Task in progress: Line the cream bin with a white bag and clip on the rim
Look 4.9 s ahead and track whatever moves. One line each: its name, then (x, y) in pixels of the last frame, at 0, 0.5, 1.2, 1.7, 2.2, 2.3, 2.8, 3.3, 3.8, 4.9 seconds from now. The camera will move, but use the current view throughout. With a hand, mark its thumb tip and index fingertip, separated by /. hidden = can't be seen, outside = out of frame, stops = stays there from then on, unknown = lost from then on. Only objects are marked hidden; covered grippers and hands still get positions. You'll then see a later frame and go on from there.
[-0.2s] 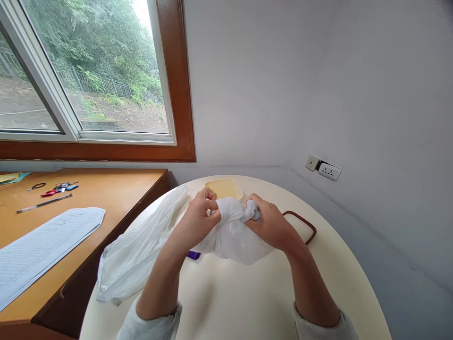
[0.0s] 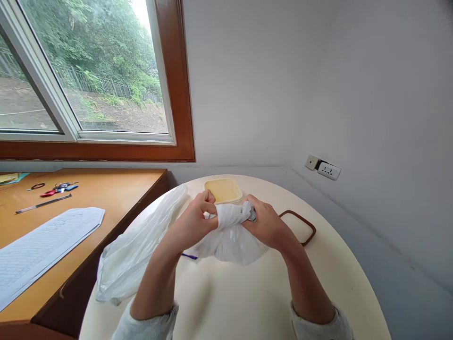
knotted white plastic bag: (231, 233) (223, 254) (222, 272) (217, 265) (226, 270) (226, 270) (221, 266) (227, 257) (231, 235) (228, 239)
left hand: (218, 218)/(211, 226) (228, 226)/(218, 240) (234, 228)/(217, 240) (226, 238)/(219, 261) (223, 211)/(232, 233) (221, 210)/(228, 229) unknown
right hand: (245, 220)/(248, 217) (243, 217)/(238, 209) (237, 227)/(235, 226) (233, 238)/(232, 235) (233, 232)/(225, 229) (236, 230)/(227, 228) (235, 235)/(226, 234) (241, 226)/(230, 223) (244, 205)/(245, 198) (248, 218)/(236, 222)

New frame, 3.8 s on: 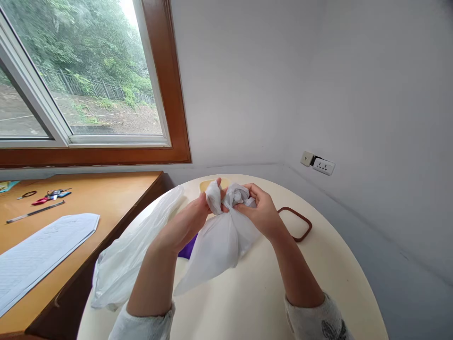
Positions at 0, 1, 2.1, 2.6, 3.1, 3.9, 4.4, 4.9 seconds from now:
knotted white plastic bag: (223, 234) (221, 238) (227, 241) (226, 231) (225, 231) (267, 200) (255, 189) (258, 197)
left hand: (204, 190)/(224, 182) (214, 203)/(236, 195) (224, 206)/(229, 218) (227, 200)/(237, 200) (202, 185)/(223, 188) (175, 181)/(191, 177) (151, 181)/(167, 174) (135, 182)/(144, 180)
right hand: (236, 204)/(237, 196) (240, 216)/(227, 221) (230, 207)/(234, 212) (246, 201)/(246, 206) (239, 205)/(238, 183) (274, 180)/(278, 175) (257, 182)/(260, 178) (265, 191)/(269, 176)

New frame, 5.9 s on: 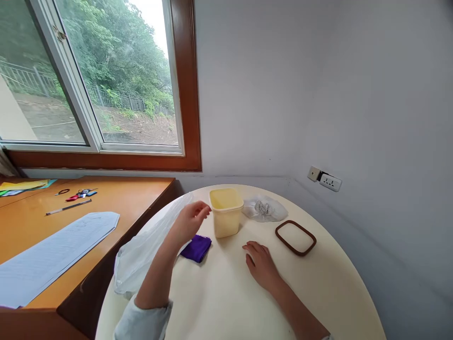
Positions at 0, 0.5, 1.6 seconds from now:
purple cloth: (197, 248) (203, 244) (250, 265)
left hand: (213, 210)/(213, 215) (200, 263)/(210, 251) (236, 251)/(236, 251)

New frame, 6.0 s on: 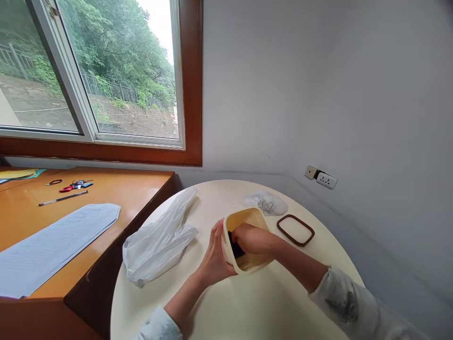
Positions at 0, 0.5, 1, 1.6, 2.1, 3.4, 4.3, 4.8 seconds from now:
purple cloth: (236, 246) (237, 227) (243, 257) (253, 262) (249, 243) (246, 250) (245, 260) (246, 253)
cream plastic bin: (245, 240) (250, 242) (256, 248) (257, 250) (261, 253) (249, 228) (246, 238) (249, 243)
left hand: (244, 271)/(224, 221) (244, 268)/(226, 221) (243, 270)/(233, 227) (245, 269)/(236, 228) (252, 272)/(243, 234) (242, 255)/(225, 220) (240, 253)/(227, 224) (238, 254)/(231, 226)
right hand: (239, 246)/(240, 245) (243, 253)/(234, 240) (240, 266)/(236, 264) (260, 266)/(256, 272) (249, 267)/(251, 272) (243, 254)/(244, 256) (243, 262)/(243, 275) unknown

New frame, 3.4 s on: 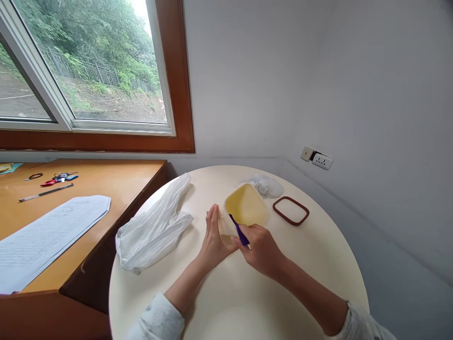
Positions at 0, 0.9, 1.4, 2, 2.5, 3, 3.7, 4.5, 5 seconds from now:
purple cloth: (241, 233) (239, 243) (240, 237) (241, 230) (240, 251) (251, 238) (223, 234) (233, 226) (237, 223)
cream plastic bin: (243, 212) (240, 222) (244, 227) (247, 230) (243, 229) (241, 223) (232, 212) (241, 223) (240, 223)
left hand: (237, 238)/(217, 206) (234, 237)/(219, 210) (233, 238)/(224, 211) (233, 238)/(227, 212) (233, 239)/(223, 209) (238, 242)/(220, 206) (226, 228)/(206, 206) (232, 239)/(224, 210) (230, 238)/(223, 210)
right hand: (237, 238)/(238, 240) (237, 246)/(237, 258) unknown

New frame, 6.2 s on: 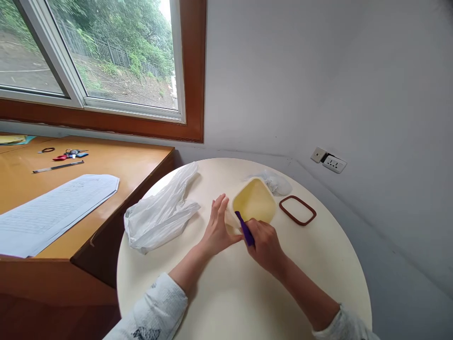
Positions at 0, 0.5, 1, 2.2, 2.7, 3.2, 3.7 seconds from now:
purple cloth: (246, 230) (242, 235) (241, 217) (265, 195) (239, 179) (217, 197) (253, 212)
cream plastic bin: (251, 204) (252, 218) (251, 219) (242, 209) (234, 206) (234, 203) (234, 200)
left hand: (243, 232)/(227, 198) (238, 228)/(235, 201) (235, 228)/(234, 201) (243, 235)/(220, 194) (237, 230)/(214, 192) unknown
right hand: (244, 229)/(245, 236) (242, 235)/(237, 242) (242, 225)/(240, 228) (261, 196)/(263, 181) (233, 186)/(229, 172) (217, 211)/(205, 214) (253, 214)/(262, 224)

